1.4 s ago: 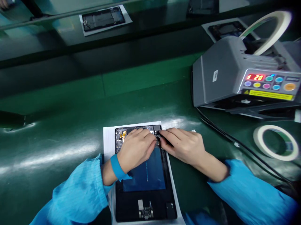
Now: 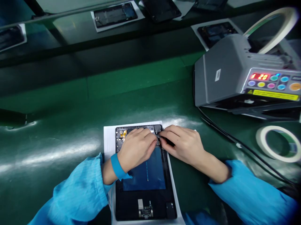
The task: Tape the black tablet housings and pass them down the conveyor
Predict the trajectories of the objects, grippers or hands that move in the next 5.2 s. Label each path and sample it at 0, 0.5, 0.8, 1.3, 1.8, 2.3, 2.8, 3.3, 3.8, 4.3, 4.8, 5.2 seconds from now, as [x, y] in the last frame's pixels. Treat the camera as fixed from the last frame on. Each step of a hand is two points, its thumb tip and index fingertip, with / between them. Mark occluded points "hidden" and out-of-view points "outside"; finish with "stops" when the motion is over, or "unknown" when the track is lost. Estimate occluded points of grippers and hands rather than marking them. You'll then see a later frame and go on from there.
small strip of white tape: hidden outside outside outside [212, 156] [145, 154] [124, 134] [125, 131] [125, 132] [125, 132] [125, 134] [126, 136]
left hand: [156, 141]/[154, 143] [156, 140]/[154, 142] [157, 137]/[155, 139] [157, 136]/[155, 139] [126, 146]/[127, 139] [124, 149]/[125, 137] [123, 149]/[125, 138] [124, 148]/[126, 138] [123, 148]/[125, 138] [123, 149]/[124, 140] [120, 147]/[122, 144] [117, 150]/[119, 144]
right hand: [162, 136]/[160, 136] [163, 142]/[158, 136] [204, 146]/[201, 136] outside [207, 161]/[202, 157] [148, 149]/[145, 142] [128, 131]/[125, 127] [128, 132]/[125, 128] [126, 133]/[125, 130] [125, 136]/[125, 134] [125, 143]/[122, 136] [142, 169]/[136, 163]

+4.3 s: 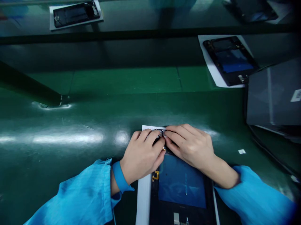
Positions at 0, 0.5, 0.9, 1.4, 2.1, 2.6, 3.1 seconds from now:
black tablet housing on white sheet: [182, 181] [182, 181] [182, 181] [182, 181] [186, 196] [138, 182] [44, 186]
black tablet housing on white sheet: [230, 59] [230, 59] [230, 59] [230, 59] [230, 59] [230, 59] [194, 67]
left hand: [164, 150]/[164, 141] [163, 149]/[161, 144] [160, 150]/[161, 145] [160, 151]/[165, 141] [158, 171]/[149, 182] [99, 169]/[98, 174] [87, 219]/[89, 213]
right hand: [167, 137]/[165, 135] [167, 144]/[163, 136] [191, 179]/[181, 170] [209, 181]/[197, 174] [198, 177]/[190, 170] [223, 150]/[220, 146] [205, 90]/[220, 83]

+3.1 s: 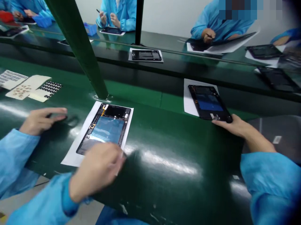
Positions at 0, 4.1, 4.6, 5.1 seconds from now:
black tablet housing on white sheet: [209, 103] hidden [194, 177] [194, 177]
small strip of white tape: hidden outside [221, 153] [212, 157]
right hand: [213, 118]/[227, 117] outside [231, 159]/[222, 156] [219, 163]/[210, 161]

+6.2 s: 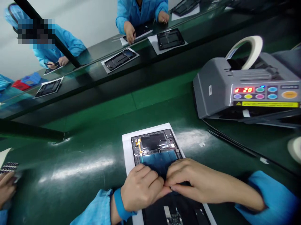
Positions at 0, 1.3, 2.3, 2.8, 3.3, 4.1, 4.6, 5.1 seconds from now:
small strip of white tape: [169, 188] [163, 155] [164, 156] [164, 155] [157, 147] [160, 147] stops
left hand: [171, 187]/[162, 183] [163, 168]/[161, 151] [164, 169]/[161, 151] [164, 169]/[162, 152] stops
right hand: [172, 189]/[168, 196] [169, 157]/[163, 157] [169, 157]/[163, 157] [169, 156]/[164, 156] [164, 149]/[159, 147] [165, 148]/[161, 146] [165, 150]/[162, 149] [166, 148]/[162, 146]

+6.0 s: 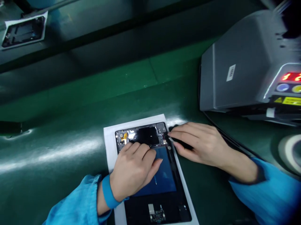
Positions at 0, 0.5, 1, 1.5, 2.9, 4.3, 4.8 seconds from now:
small strip of white tape: [171, 140] [170, 146] [169, 152] [167, 154] [163, 133] [162, 136] [161, 137]
left hand: [159, 159]/[154, 154] [164, 141]/[161, 143] [162, 142]/[160, 146] [160, 142]/[159, 144] [160, 140]/[159, 142] [161, 141]/[158, 145] [160, 142]/[156, 146]
right hand: [175, 141]/[169, 136] [174, 146]/[164, 136] [172, 151]/[164, 140] [169, 153]/[163, 142] [168, 134]/[166, 130] [167, 138]/[164, 136] [166, 139]/[165, 142]

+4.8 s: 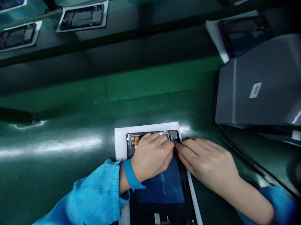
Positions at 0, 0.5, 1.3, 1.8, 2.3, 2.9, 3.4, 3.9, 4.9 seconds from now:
left hand: [173, 148]/[168, 152] [173, 147]/[170, 150] [174, 148]/[168, 151] [174, 149]/[169, 151] [173, 149]/[169, 150] [173, 149]/[170, 150] stops
right hand: [181, 147]/[178, 149] [180, 155]/[175, 143] [179, 155]/[175, 144] [180, 155]/[175, 145] [180, 154]/[175, 144] [180, 154]/[175, 144] [183, 151]/[178, 140] [189, 150]/[182, 139] [184, 155]/[179, 149]

